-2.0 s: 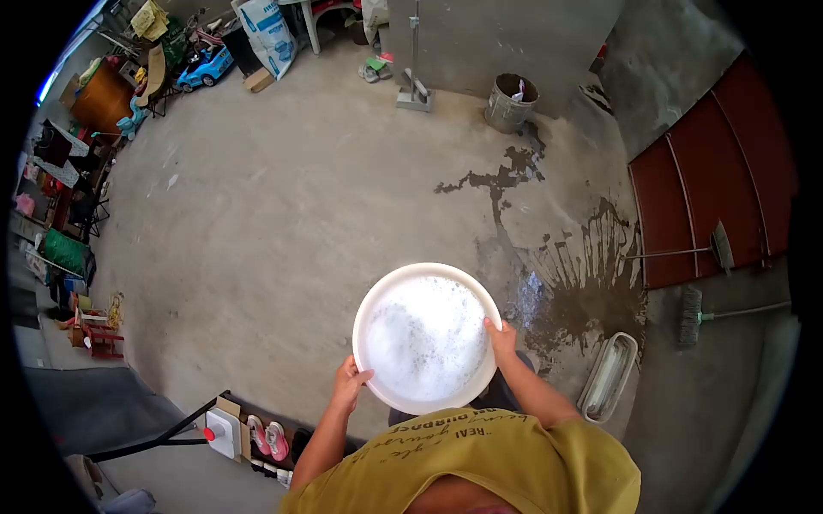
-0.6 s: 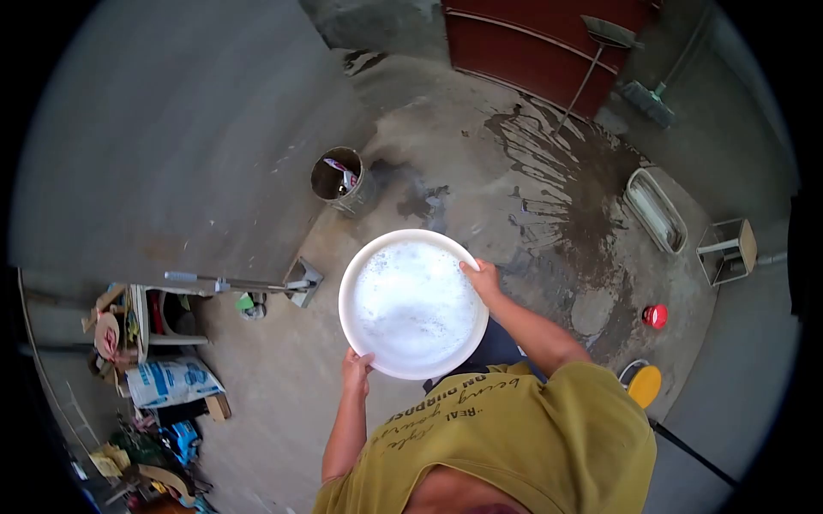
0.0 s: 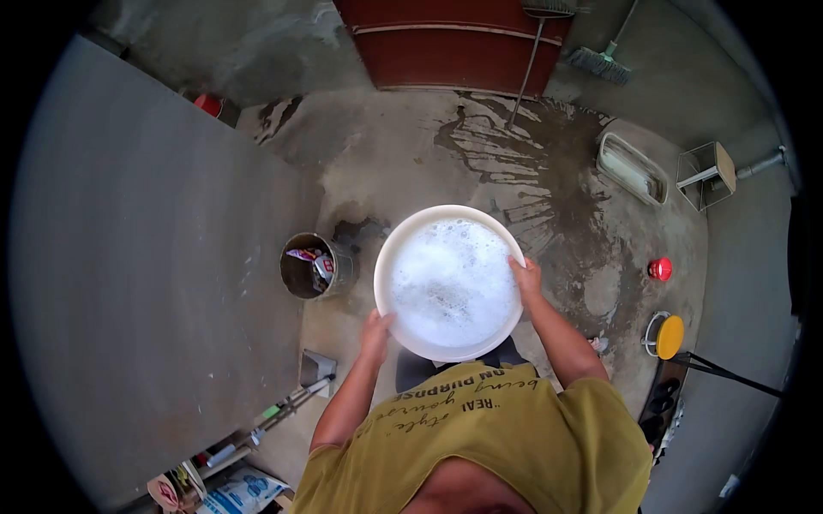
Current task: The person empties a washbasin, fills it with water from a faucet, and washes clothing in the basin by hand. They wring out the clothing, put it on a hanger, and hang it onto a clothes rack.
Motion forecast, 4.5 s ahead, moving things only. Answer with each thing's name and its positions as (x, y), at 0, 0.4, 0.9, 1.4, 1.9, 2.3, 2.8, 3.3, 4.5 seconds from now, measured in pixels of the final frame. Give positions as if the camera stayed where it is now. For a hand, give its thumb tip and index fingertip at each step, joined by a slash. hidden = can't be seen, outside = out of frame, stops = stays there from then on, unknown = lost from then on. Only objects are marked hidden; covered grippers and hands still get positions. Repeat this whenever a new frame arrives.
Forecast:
white round plastic washbasin: (450, 283) (441, 193) (445, 157) (445, 144) (445, 130) (434, 170) (443, 160) (453, 129) (444, 152)
left hand: (394, 317)/(391, 307) (381, 206)/(382, 195) (402, 164)/(402, 159) (416, 138)/(417, 137) (415, 131)/(415, 129) (404, 162)/(404, 163) (414, 154)/(414, 155) (422, 139)/(421, 136) (415, 132)/(414, 133)
right hand: (509, 259)/(508, 260) (500, 197)/(499, 201) (489, 160)/(488, 168) (476, 150)/(480, 158) (474, 135)/(475, 141) (467, 177)/(470, 185) (474, 163)/(479, 170) (482, 129)/(483, 134) (482, 156)/(484, 158)

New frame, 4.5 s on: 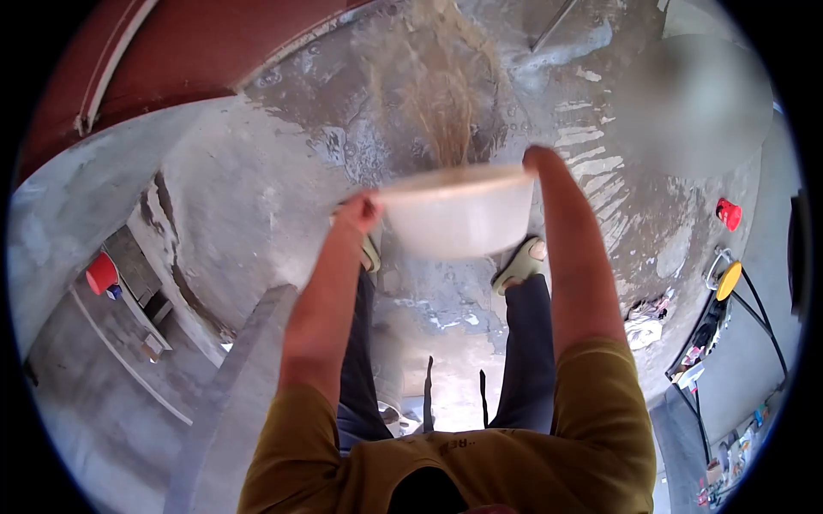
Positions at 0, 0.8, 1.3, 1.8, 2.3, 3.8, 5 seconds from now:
white round plastic washbasin: (457, 209) (423, 263) (246, 419) hidden hidden hidden hidden
left hand: (373, 192)/(372, 193) (294, 292)/(291, 283) (177, 428)/(160, 401) unknown
right hand: (528, 176)/(529, 170) (618, 391)/(621, 382) (617, 434)/(616, 430) (698, 418)/(698, 414) (705, 412)/(701, 411) unknown

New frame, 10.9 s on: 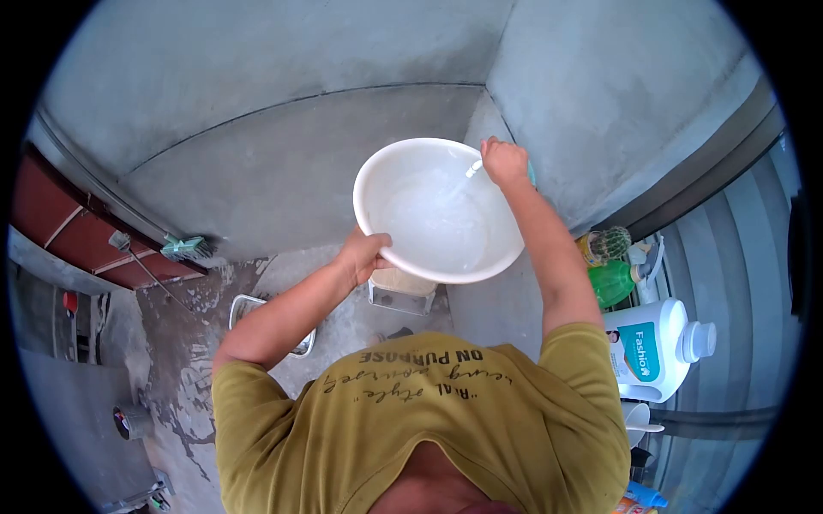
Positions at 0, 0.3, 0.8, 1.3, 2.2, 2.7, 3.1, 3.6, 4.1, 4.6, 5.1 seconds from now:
right hand: (484, 143)/(496, 150) (489, 155)/(500, 149) (513, 309)/(511, 303) (492, 387)/(493, 391) (492, 369)/(490, 371) (491, 363)/(488, 366) stops

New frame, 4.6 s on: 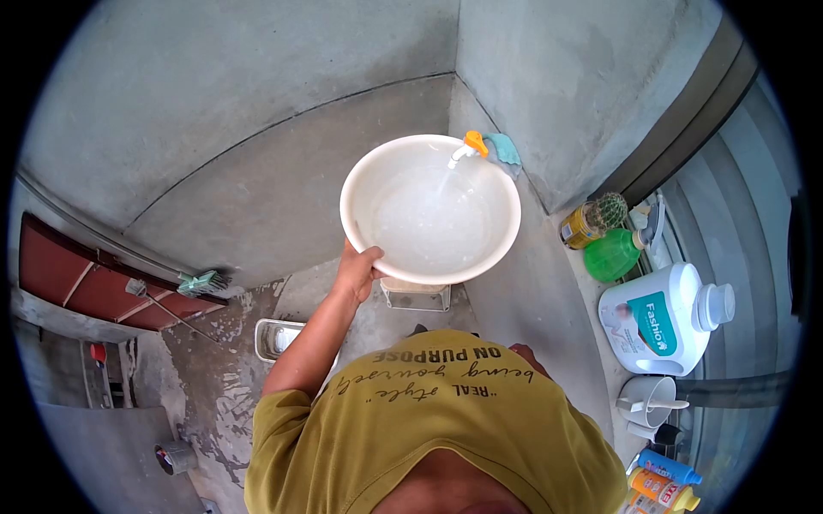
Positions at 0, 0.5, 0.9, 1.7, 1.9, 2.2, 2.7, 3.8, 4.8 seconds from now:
right hand: (509, 350)/(506, 353) (506, 352)/(504, 353) (503, 353)/(502, 354) (503, 352)/(503, 354) (502, 353)/(502, 354) (504, 352)/(503, 353) (506, 342)/(504, 341) (476, 147)/(466, 146) (478, 146)/(465, 143)

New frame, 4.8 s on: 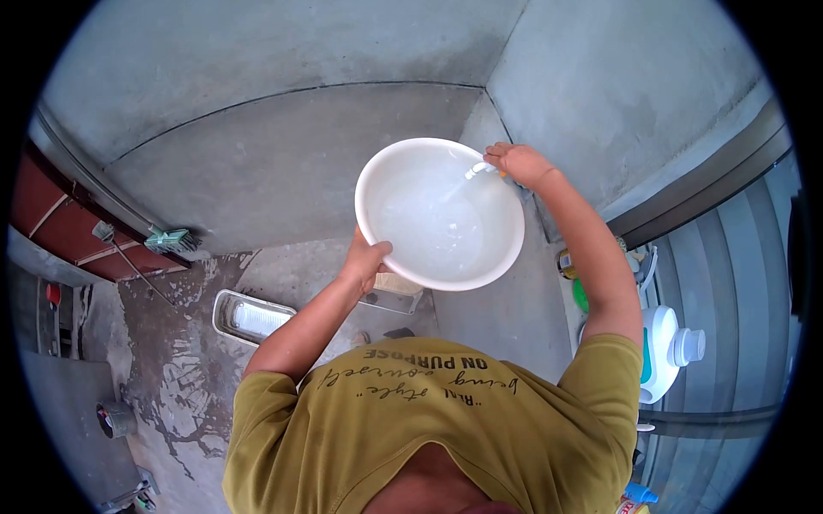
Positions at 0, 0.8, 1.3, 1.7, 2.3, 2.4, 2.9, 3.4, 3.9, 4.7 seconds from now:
white round plastic washbasin: (440, 215) (438, 214) (438, 214) (434, 220) (371, 289) (356, 303) (287, 387) (263, 465) (250, 510) outside
left hand: (390, 247)/(376, 219) (389, 247)/(376, 218) (388, 248)/(375, 219) (382, 260)/(371, 229) (344, 349)/(322, 328) (336, 362)/(313, 347) (302, 443)/(287, 439) (298, 510)/(285, 507) outside outside
right hand: (504, 165)/(491, 160) (481, 163)/(493, 155) (513, 249)/(523, 244) (500, 227)/(505, 219) (440, 268)/(437, 249) (422, 277)/(417, 258) (325, 335)/(313, 319) (270, 413)/(257, 400) (243, 468)/(232, 457) (197, 494)/(189, 485)

